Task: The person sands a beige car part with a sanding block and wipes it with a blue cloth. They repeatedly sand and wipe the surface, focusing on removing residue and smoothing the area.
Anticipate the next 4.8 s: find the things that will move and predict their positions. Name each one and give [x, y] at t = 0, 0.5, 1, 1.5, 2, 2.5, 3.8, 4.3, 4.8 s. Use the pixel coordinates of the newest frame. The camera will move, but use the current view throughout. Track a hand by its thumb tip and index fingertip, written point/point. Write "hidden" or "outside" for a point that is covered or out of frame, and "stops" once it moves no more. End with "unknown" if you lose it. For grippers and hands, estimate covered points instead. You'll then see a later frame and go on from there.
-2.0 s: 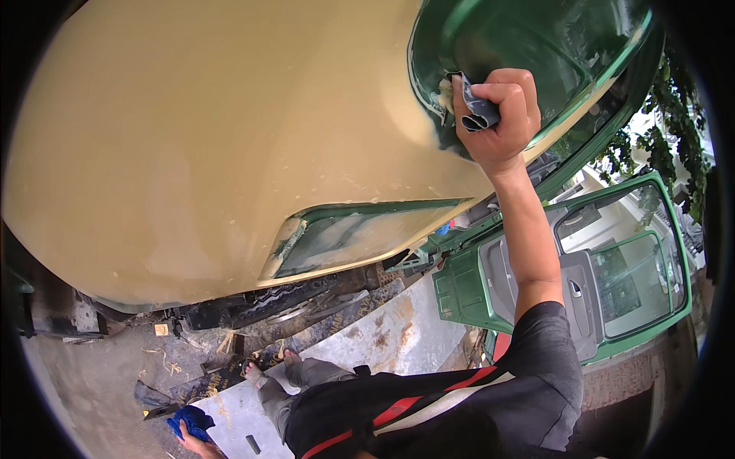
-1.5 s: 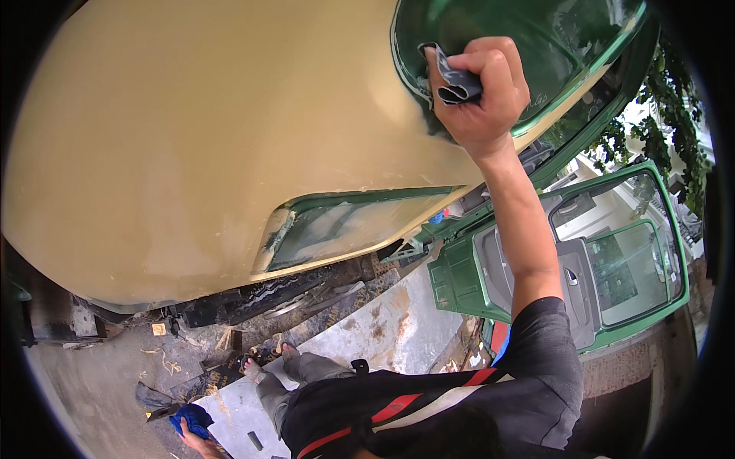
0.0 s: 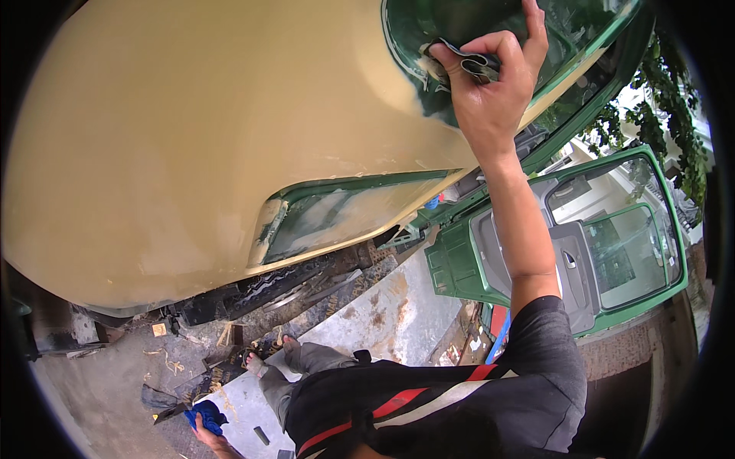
dark sandpaper sheet: [473, 63] [478, 65] [471, 62] [456, 59] [457, 55] [465, 63] [505, 89] [507, 85] [439, 51]
blue cloth: [207, 418] [208, 413] [211, 411] [213, 418] [214, 414] [209, 412] [207, 408] [210, 412] [204, 385]
left hand: [196, 411]/[194, 408] [200, 407]/[197, 403] [201, 405]/[197, 401] [205, 412]/[200, 407] [206, 409]/[201, 405] [202, 408]/[198, 403] [201, 403]/[196, 398] [206, 407]/[200, 401] [203, 383]/[194, 374]
right hand: [441, 43]/[477, 56] [448, 48]/[483, 58] [426, 35]/[467, 42] [439, 32]/[471, 41] [427, 24]/[465, 37] [444, 34]/[470, 41] [474, 62]/[502, 74] [478, 61]/[508, 70] [420, 39]/[461, 46]

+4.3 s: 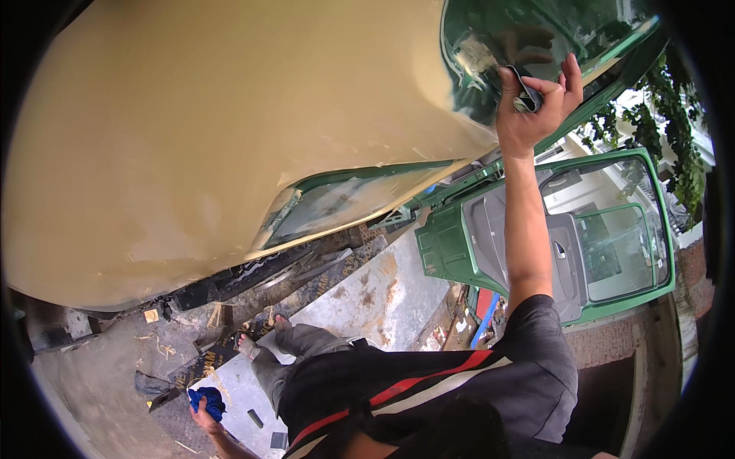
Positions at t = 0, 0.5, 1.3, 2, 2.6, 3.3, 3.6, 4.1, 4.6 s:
dark sandpaper sheet: [525, 93] [467, 54] [513, 143] [347, 267] [353, 235] [460, 48] [432, 53] [435, 65] [433, 68]
blue cloth: [207, 403] [201, 377] [222, 338] [313, 234] [340, 251] [260, 288] [210, 315] [182, 300] [124, 255]
left hand: [202, 398]/[196, 392] [200, 375]/[190, 366] [225, 337]/[208, 322] [341, 254]/[324, 236] [370, 292]/[353, 236] [247, 272]/[227, 262] [196, 308]/[181, 300] [160, 300]/[155, 275] [123, 219]/[75, 242]
right hand: [500, 66]/[527, 78] [449, 39]/[488, 52] [515, 138]/[527, 134] [367, 238]/[382, 220] [335, 252]/[348, 224] [433, 86]/[461, 44] [407, 96]/[426, 48] [396, 134]/[420, 64] [423, 111]/[427, 57]

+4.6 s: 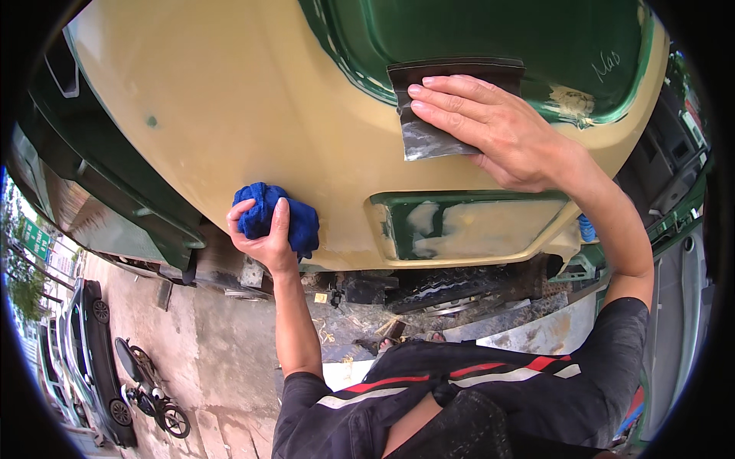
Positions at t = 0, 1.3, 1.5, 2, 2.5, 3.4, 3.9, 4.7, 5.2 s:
dark sandpaper sheet: [448, 106] [427, 123] [402, 132] [399, 141] [384, 145] [377, 143] [398, 155] [453, 131] [447, 131]
blue cloth: [277, 218] [276, 231] [274, 235] [275, 234] [276, 232] [274, 232] [275, 234] [309, 242] [313, 251]
left hand: [280, 202]/[253, 205] [278, 215]/[256, 219] [272, 217]/[253, 222] [275, 215]/[255, 220] [277, 214]/[256, 221] [274, 216]/[255, 223] [274, 215]/[256, 223] [315, 226]/[292, 220] [318, 231]/[296, 224]
right hand: [469, 144]/[419, 104] [478, 153]/[415, 100] [454, 183]/[390, 120] [441, 170]/[385, 123] [435, 174]/[375, 112] [430, 191]/[358, 104] [440, 188]/[376, 110] [470, 176]/[454, 115] [424, 136]/[476, 106]

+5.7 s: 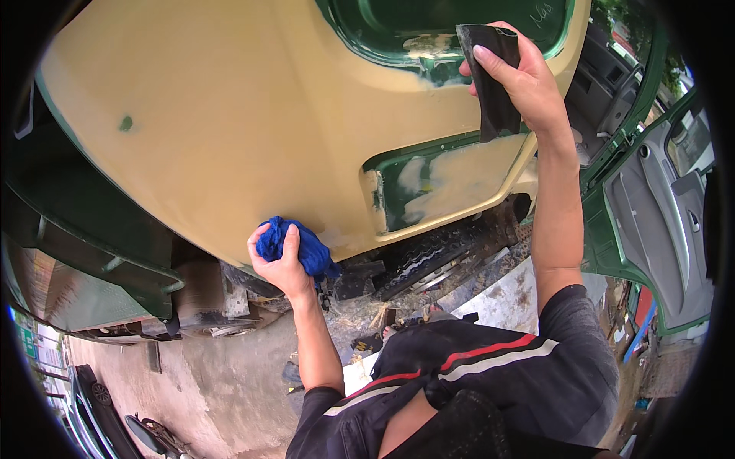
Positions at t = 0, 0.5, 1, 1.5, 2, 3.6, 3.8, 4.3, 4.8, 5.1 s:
dark sandpaper sheet: [493, 78] [438, 65] [413, 56] [466, 43] [455, 46] [457, 45] [445, 46] [454, 68] [454, 75] [459, 81]
left hand: [292, 226]/[269, 226] [298, 230]/[276, 230] [296, 231]/[273, 230] [302, 234]/[278, 234] [298, 239]/[277, 238] [304, 250]/[282, 250] stops
right hand: [473, 47]/[470, 41] [404, 51]/[432, 45] [388, 52]/[410, 44] [443, 46]/[469, 39] [433, 55]/[466, 47] [435, 52]/[464, 44] [418, 56]/[447, 47] [430, 57]/[452, 63] [437, 63]/[451, 70] [439, 64]/[449, 63]

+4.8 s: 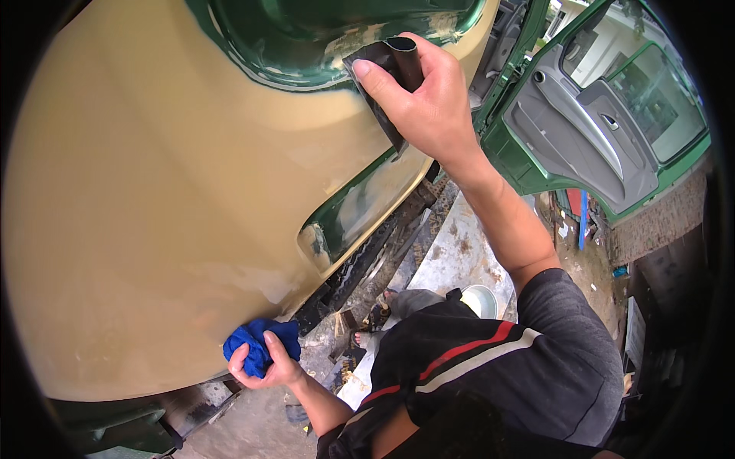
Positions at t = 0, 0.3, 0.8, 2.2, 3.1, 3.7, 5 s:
dark sandpaper sheet: [386, 78] [396, 85] [385, 60] [358, 47] [381, 35] [362, 53] [437, 29]
right hand: [363, 67]/[379, 72] [367, 69]/[376, 64] [358, 56]/[368, 49] [331, 62]/[362, 38] [361, 38]/[383, 32] [351, 47]/[364, 45] [408, 33]/[433, 26]

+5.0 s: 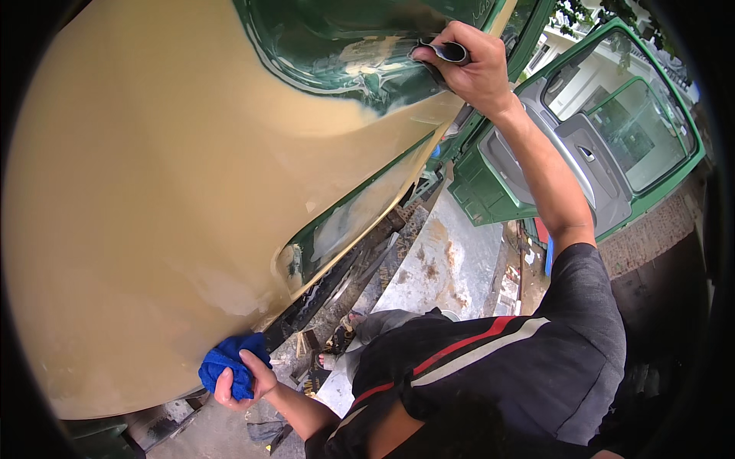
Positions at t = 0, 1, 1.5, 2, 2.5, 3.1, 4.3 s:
dark sandpaper sheet: [443, 54] [406, 60] [415, 59] [438, 62] [432, 55] [412, 46] [424, 218]
blue cloth: [233, 365] [233, 364] [235, 360] [234, 359] [229, 361] [230, 365] [411, 211]
left hand: [236, 350]/[224, 371] [235, 346]/[225, 369] [234, 344]/[225, 365] [228, 343]/[220, 365] [222, 345]/[215, 365] [221, 349]/[209, 365] [441, 211]/[410, 199]
right hand: [413, 54]/[440, 50] [368, 63]/[399, 49] [378, 68]/[406, 56] [406, 58]/[409, 47] [401, 54]/[424, 47] [415, 37]/[434, 42] [424, 199]/[419, 201]

